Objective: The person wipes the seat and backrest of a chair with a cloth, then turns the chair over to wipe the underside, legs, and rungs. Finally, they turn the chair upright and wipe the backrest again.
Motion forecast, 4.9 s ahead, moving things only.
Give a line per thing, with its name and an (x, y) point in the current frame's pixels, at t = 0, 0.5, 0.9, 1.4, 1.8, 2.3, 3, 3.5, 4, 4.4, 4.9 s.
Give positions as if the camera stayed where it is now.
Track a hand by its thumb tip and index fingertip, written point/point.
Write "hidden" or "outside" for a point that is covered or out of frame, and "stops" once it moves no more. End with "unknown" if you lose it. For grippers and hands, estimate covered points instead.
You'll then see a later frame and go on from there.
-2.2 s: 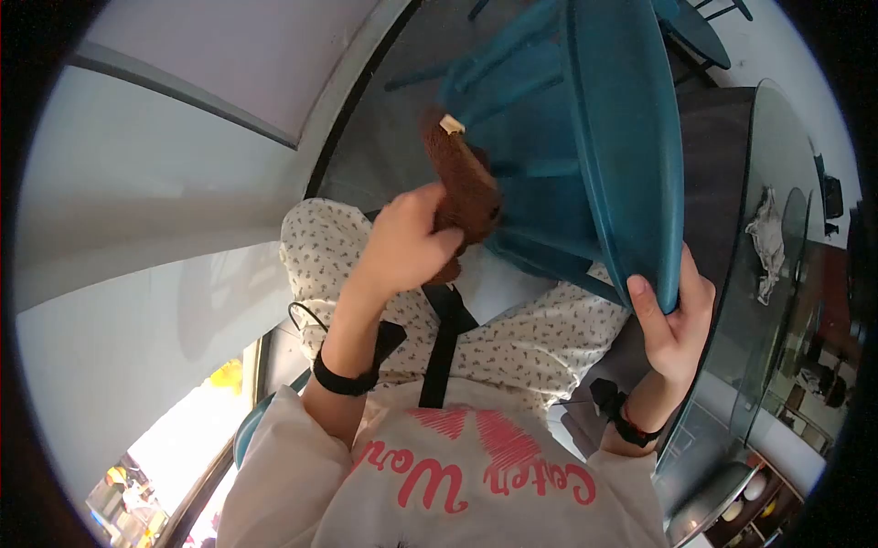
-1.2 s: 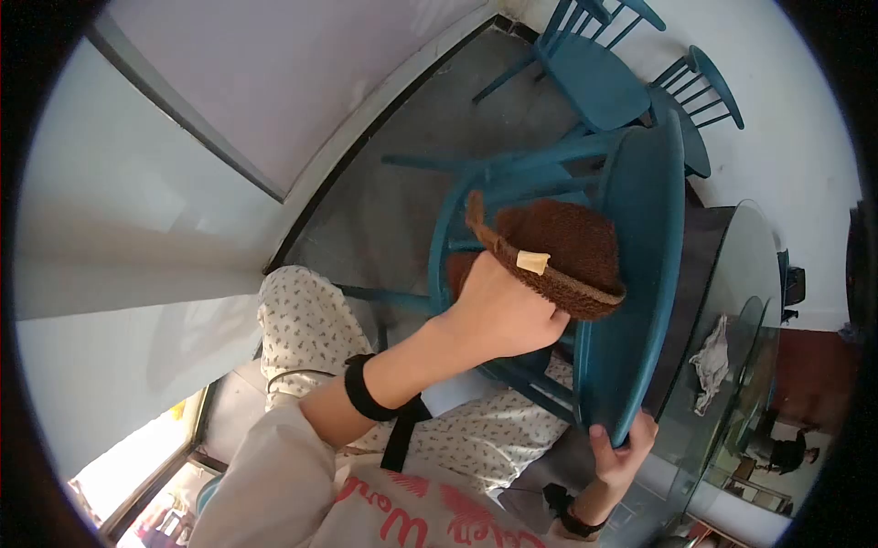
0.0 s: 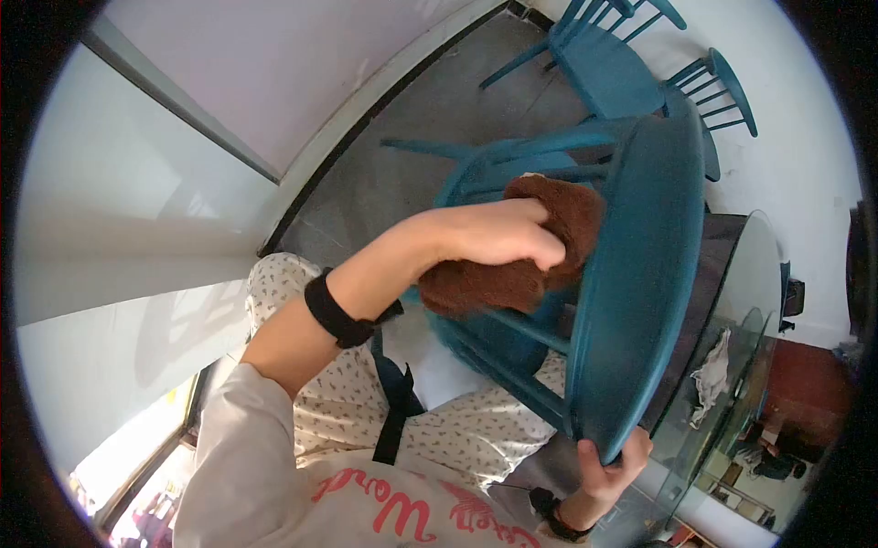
teal wooden spindle-back chair: (569, 274) (568, 266) (559, 258) (566, 260) (563, 261) (565, 251) (557, 260) (549, 251) (553, 269) (538, 270) (503, 201)
brown cloth: (528, 253) (544, 259) (455, 253) (465, 200) (554, 174) (491, 185) (551, 166) (456, 192) (425, 263) (436, 261) (384, 277)
left hand: (551, 259)/(533, 270) (566, 287)/(553, 269) (466, 258)/(474, 232) (497, 184)/(491, 185) (584, 193)/(559, 180) (512, 208)/(515, 178) (589, 180)/(545, 182) (471, 202)/(468, 182) (443, 287)/(438, 264) (463, 283)/(447, 281) (406, 271)/(390, 282)
right hand: (577, 441)/(601, 426) (582, 449)/(614, 421) (584, 436)/(603, 415) (590, 433)/(609, 411) (575, 443)/(597, 417) (577, 450)/(609, 425) (573, 445)/(605, 420) (568, 452)/(596, 431) (584, 430)/(601, 420) (598, 367)/(615, 323) (557, 324)/(533, 271)

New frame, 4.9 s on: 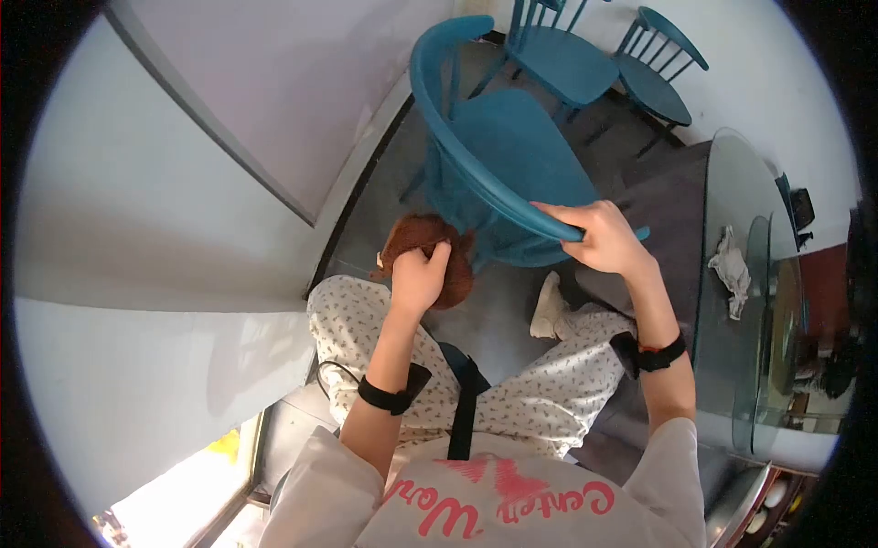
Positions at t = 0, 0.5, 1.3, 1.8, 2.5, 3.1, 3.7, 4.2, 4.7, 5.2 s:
teal wooden spindle-back chair: (501, 171) (494, 194) (476, 202) (464, 226) (545, 229) (581, 240) (548, 230) (579, 259) (507, 198) (550, 167)
brown cloth: (428, 253) (357, 244) (341, 254) (340, 249) (422, 230) (543, 384) (646, 273) (670, 283) (619, 112) (559, 188)
left hand: (444, 240)/(434, 260) (356, 219)/(369, 231) (343, 229)/(360, 243) (355, 232)/(359, 231) (447, 227)/(435, 209) (530, 437)/(521, 407) (433, 245)/(450, 216) (488, 321)/(497, 300) (391, 197)/(341, 207) (424, 217)/(371, 214)
right hand: (569, 244)/(535, 205) (615, 293)/(616, 242) (522, 222)/(486, 154) (548, 334)/(480, 276) (633, 274)/(635, 270) (567, 415)/(579, 369) (628, 285)/(646, 261) (677, 283)/(687, 258) (591, 134)/(628, 114) (515, 220)/(543, 202)

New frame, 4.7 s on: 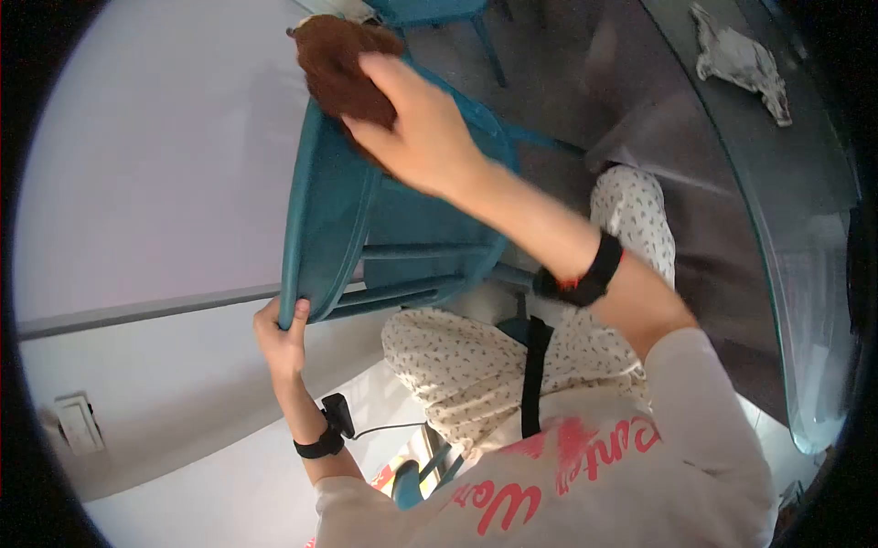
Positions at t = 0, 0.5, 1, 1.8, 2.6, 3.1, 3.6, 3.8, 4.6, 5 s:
teal wooden spindle-back chair: (391, 212) (384, 166) (377, 219) (363, 196) (366, 199) (369, 218) (371, 226) (366, 226) (361, 227) (352, 217)
brown cloth: (350, 79) (373, 199) (434, 111) (372, 254) (380, 284) (412, 260) (440, 189) (402, 214) (396, 196) (359, 274)
left hand: (304, 294)/(293, 315) (301, 314)/(308, 310) (313, 313)/(314, 305) (333, 317)/(320, 311) (288, 312)/(317, 306) (308, 314)/(320, 310) (317, 314)/(324, 311) (308, 310)/(316, 309) (287, 311)/(316, 307) (270, 303)/(303, 303)
right hand: (352, 128)/(359, 69) (366, 256)/(359, 234) (386, 53)/(392, 13) (379, 275)/(338, 244) (384, 334)/(357, 300) (422, 240)/(391, 214) (429, 190)/(428, 154) (412, 270)/(403, 233) (374, 202)/(382, 143) (354, 306)/(341, 263)

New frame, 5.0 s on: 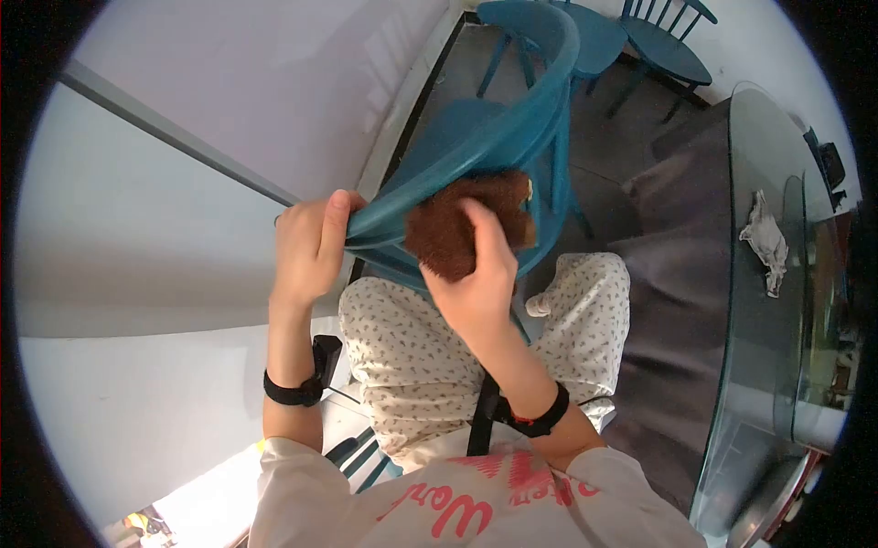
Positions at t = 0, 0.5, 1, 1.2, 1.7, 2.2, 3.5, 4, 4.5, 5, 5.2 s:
teal wooden spindle-back chair: (469, 167) (502, 185) (498, 183) (505, 179) (504, 184) (492, 182) (485, 192) (491, 189) (484, 194) (476, 195) (476, 195)
brown cloth: (464, 223) (419, 319) (555, 235) (531, 239) (515, 262) (526, 234) (548, 250) (569, 223) (556, 230) (539, 253) (526, 263)
left hand: (341, 190)/(359, 215) (370, 205)/(388, 229) (358, 201)/(372, 227) (368, 204)/(383, 230) (349, 202)/(367, 226) (332, 194)/(351, 218) (378, 239)/(342, 228) (366, 231)/(329, 224) stops
right hand: (425, 251)/(459, 201) (419, 330)/(426, 289) (547, 205)/(567, 160) (526, 198)/(551, 171) (526, 235)/(540, 220) (523, 190)/(544, 161) (540, 269)/(546, 237) (571, 213)/(567, 191) (551, 251)/(563, 220) (537, 274)/(530, 251) (507, 288)/(510, 256)

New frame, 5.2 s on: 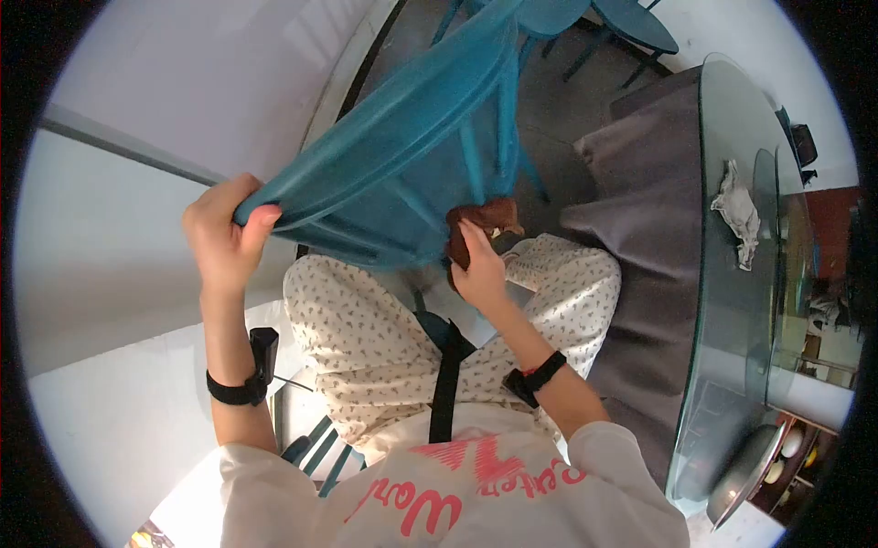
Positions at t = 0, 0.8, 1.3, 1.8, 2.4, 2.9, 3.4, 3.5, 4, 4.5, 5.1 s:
teal wooden spindle-back chair: (414, 158) (396, 179) (390, 174) (377, 177) (379, 173) (395, 154) (409, 157) (411, 156) (379, 151) (390, 144) (322, 183)
brown cloth: (477, 230) (443, 279) (430, 278) (400, 273) (428, 262) (413, 243) (433, 255) (427, 242) (490, 210) (372, 226) (377, 235)
left hand: (282, 209)/(249, 202) (310, 226)/(268, 212) (293, 202)/(260, 202) (310, 220)/(270, 209) (297, 208)/(260, 203) (335, 239)/(286, 216) (312, 215)/(268, 207) (314, 218)/(266, 210) (313, 219)/(268, 209) (282, 193)/(261, 197) (189, 197)/(238, 190)
right hand: (458, 258)/(459, 224) (429, 280)/(434, 246) (427, 287)/(428, 264) (386, 295)/(385, 253) (426, 254)/(444, 212) (403, 218)/(431, 183) (433, 228)/(447, 205) (418, 217)/(434, 191) (499, 149)/(529, 91) (361, 248)/(340, 197) (387, 228)/(363, 202)

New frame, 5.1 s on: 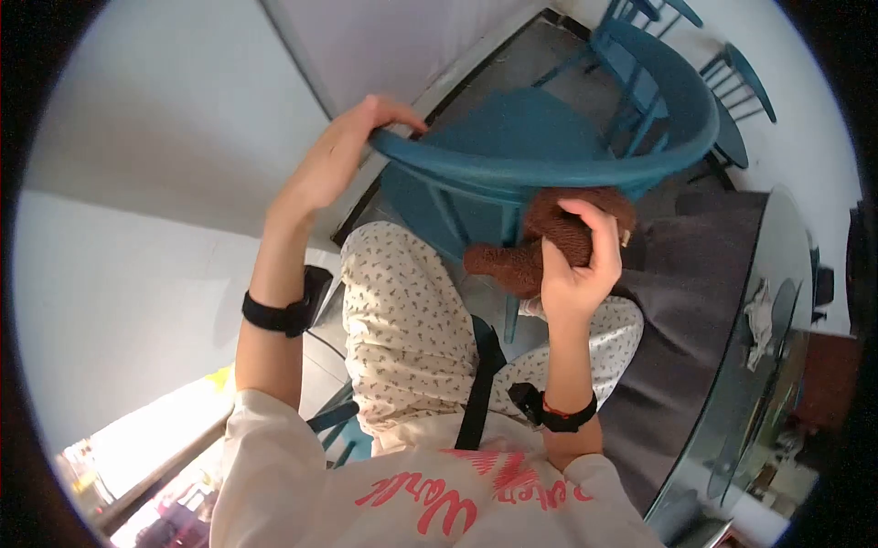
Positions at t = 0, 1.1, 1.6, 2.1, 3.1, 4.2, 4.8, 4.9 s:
teal wooden spindle-back chair: (521, 167) (456, 159) (483, 173) (452, 159) (487, 151) (503, 151) (536, 156) (540, 159)
brown cloth: (556, 236) (414, 221) (669, 199) (535, 140) (471, 184) (408, 172) (376, 189) (426, 205)
left hand: (376, 101)/(413, 126) (377, 104)/(396, 117) (368, 98)/(394, 105) (324, 77)/(386, 76) (440, 163)/(455, 123) (426, 171)/(416, 139) (437, 189)/(440, 149) (478, 191)/(468, 151)
right hand: (559, 233)/(565, 204) (458, 212)/(464, 165) (703, 101)/(697, 78) (509, 152)/(505, 93) (634, 156)/(617, 138) (593, 120)/(585, 107) (612, 147)/(609, 131) (613, 146)/(612, 132)

